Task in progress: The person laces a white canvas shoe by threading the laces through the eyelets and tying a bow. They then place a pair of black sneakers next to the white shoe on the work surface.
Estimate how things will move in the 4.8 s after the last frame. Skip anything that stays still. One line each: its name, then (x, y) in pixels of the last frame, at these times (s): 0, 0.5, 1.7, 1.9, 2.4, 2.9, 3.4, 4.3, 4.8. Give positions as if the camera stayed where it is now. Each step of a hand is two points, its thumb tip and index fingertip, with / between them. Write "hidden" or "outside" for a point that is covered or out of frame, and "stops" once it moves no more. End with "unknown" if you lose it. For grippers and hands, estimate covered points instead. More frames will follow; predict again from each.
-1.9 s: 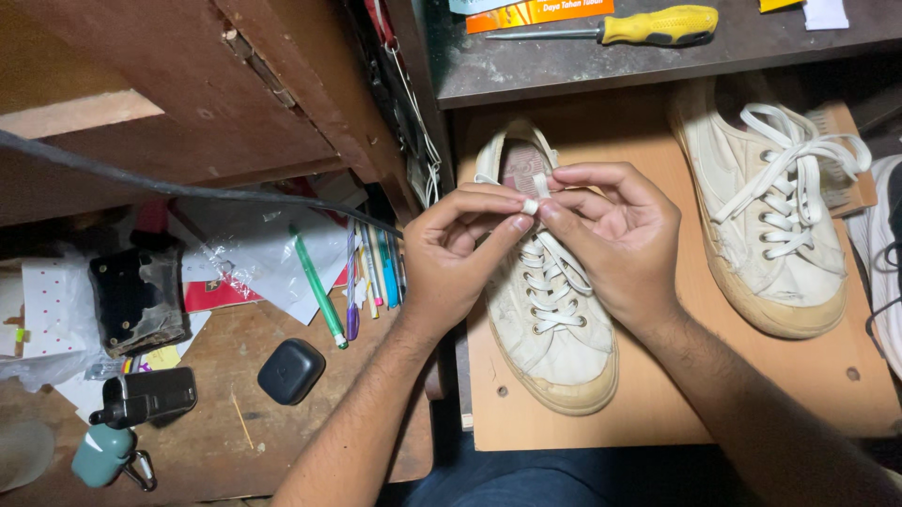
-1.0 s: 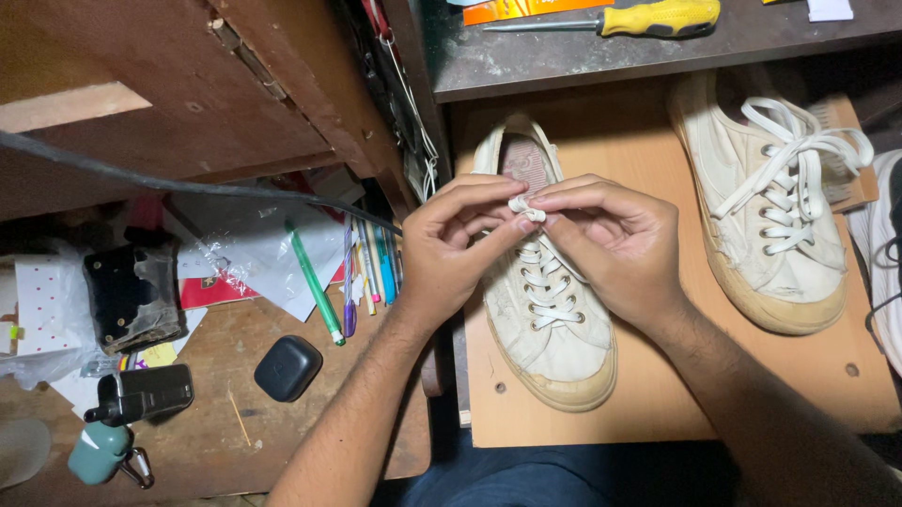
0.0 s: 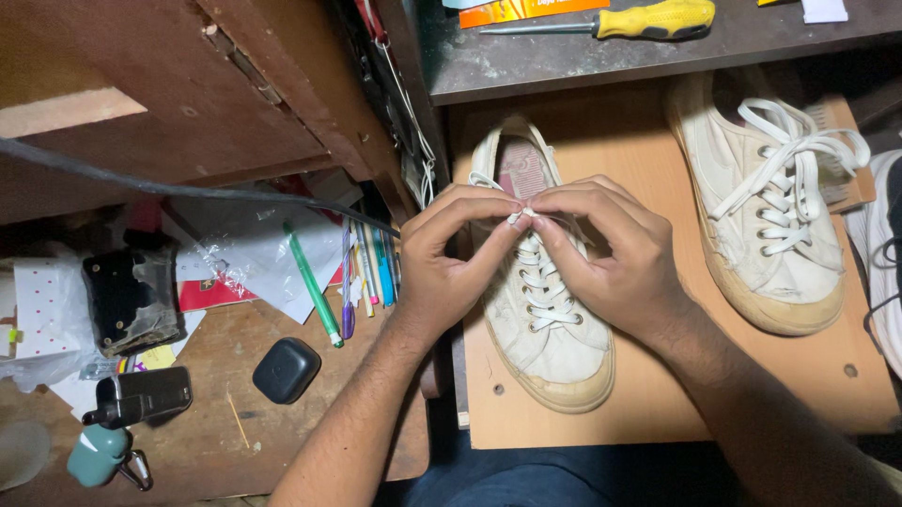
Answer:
white canvas shoe: (541, 279) (538, 280) (534, 274) (537, 277) (548, 276) (565, 279) (731, 293) (711, 268) (711, 268)
black sneaker: (885, 265) (885, 265) (885, 265) (885, 265) (885, 265) (885, 265) (885, 265) outside hidden
left hand: (521, 224)/(513, 211) (516, 220)/(510, 208) (496, 178)/(490, 171) (503, 183)/(497, 168) (538, 253)/(510, 208) (576, 270)/(524, 225) (747, 289)/(687, 222) (730, 284)/(707, 199) (470, 284)/(473, 233)
right hand: (540, 225)/(544, 205) (526, 241)/(538, 222) (552, 297)/(552, 279) (547, 305)/(552, 283) (715, 276)/(811, 172) (717, 304)/(827, 219) outside outside unknown

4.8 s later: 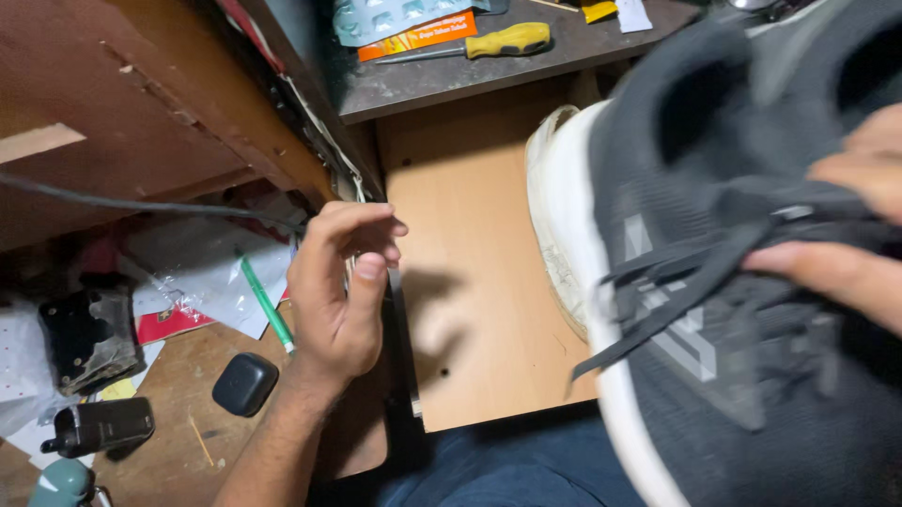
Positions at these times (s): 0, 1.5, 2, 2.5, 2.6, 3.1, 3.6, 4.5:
white canvas shoe: (670, 177) (670, 177) (670, 177) (670, 177) (670, 177) (677, 182) (673, 179) (688, 146)
wooden shoe brush: (722, 129) (722, 129) (711, 135) (740, 181) (737, 147) stops
left hand: (380, 251)/(384, 214) (416, 287)/(404, 256) (440, 300)/(423, 252) (473, 323)/(437, 215) (473, 318)/(442, 210) (473, 300)/(461, 250) stops

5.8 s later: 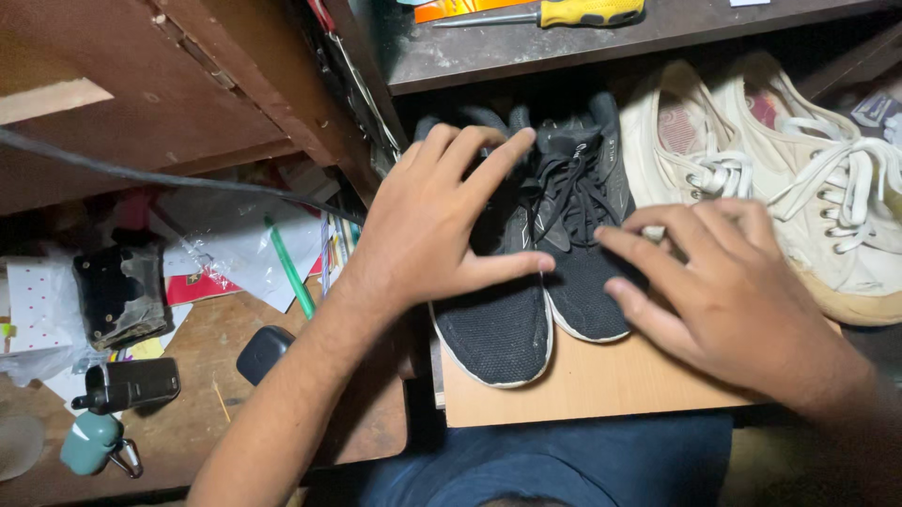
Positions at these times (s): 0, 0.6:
black sneaker: (482, 253) (473, 221)
black sneaker: (578, 218) (590, 203)
left hand: (549, 262)/(521, 138) (535, 258)/(524, 176)
right hand: (610, 307)/(607, 239) (531, 361)/(519, 299)

